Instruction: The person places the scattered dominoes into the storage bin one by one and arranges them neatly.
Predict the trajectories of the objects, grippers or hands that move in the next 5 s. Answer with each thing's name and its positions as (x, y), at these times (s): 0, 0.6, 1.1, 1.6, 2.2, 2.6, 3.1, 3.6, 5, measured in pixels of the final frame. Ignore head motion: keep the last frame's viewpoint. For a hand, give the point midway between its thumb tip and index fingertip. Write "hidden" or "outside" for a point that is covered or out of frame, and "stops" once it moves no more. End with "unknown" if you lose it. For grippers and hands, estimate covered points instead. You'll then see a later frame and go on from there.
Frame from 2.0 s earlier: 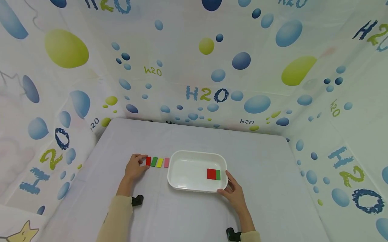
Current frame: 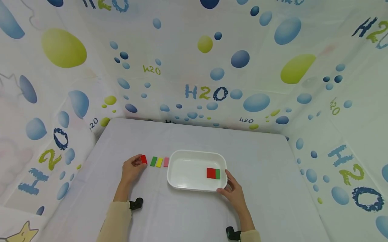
red domino: (144, 159) (147, 152) (158, 147) (173, 148) (193, 153) (199, 158) (204, 163) (206, 165) (205, 171)
left hand: (139, 160) (142, 151) (153, 146) (168, 148) (188, 153) (195, 157) (199, 163) (201, 165) (199, 170)

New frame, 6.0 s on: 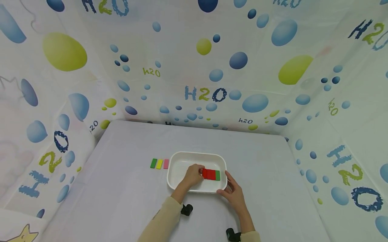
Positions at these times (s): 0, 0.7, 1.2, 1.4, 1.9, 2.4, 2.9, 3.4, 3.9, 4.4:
left hand: (199, 172) (199, 172) (201, 166) (201, 164) (173, 149) (148, 152) (145, 160) (146, 161) (149, 163) (150, 164)

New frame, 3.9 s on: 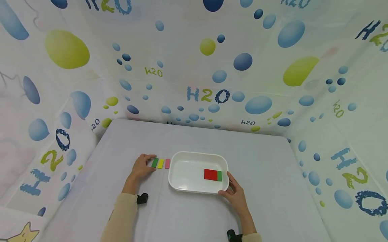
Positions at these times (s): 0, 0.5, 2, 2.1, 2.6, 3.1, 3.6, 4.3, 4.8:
green domino: (155, 163) (155, 163) (151, 161) (151, 161) (154, 152) (169, 150) (185, 155) (197, 162) (201, 167)
left hand: (151, 162) (151, 164) (146, 161) (146, 160) (149, 151) (165, 149) (181, 154) (192, 162) (196, 167)

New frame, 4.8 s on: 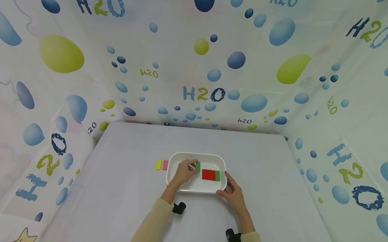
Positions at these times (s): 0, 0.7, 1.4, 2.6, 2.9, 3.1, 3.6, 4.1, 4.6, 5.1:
left hand: (193, 167) (196, 170) (194, 171) (195, 173) (195, 173) (195, 173) (195, 173) (195, 170) (187, 156) (155, 148)

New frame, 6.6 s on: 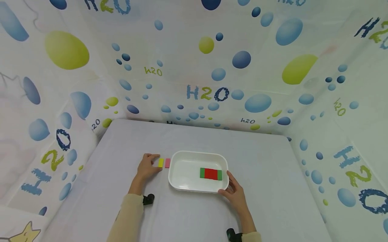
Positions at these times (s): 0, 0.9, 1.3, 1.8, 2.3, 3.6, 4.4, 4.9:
yellow domino: (161, 163) (161, 162) (158, 162) (156, 160) (156, 154) (192, 157) (197, 164) (197, 169)
left hand: (156, 162) (158, 163) (154, 161) (152, 160) (152, 153) (189, 156) (193, 163) (193, 169)

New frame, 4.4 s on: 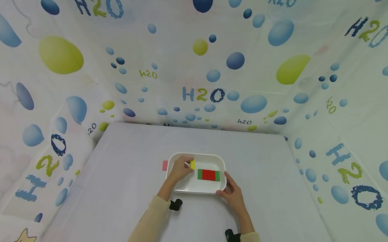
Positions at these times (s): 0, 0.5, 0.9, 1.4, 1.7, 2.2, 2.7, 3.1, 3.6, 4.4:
yellow domino: (193, 165) (193, 170) (195, 172) stops
left hand: (189, 164) (189, 169) (191, 172) (192, 173) (192, 173) (192, 171) (192, 161) (166, 140) (152, 150) (157, 162)

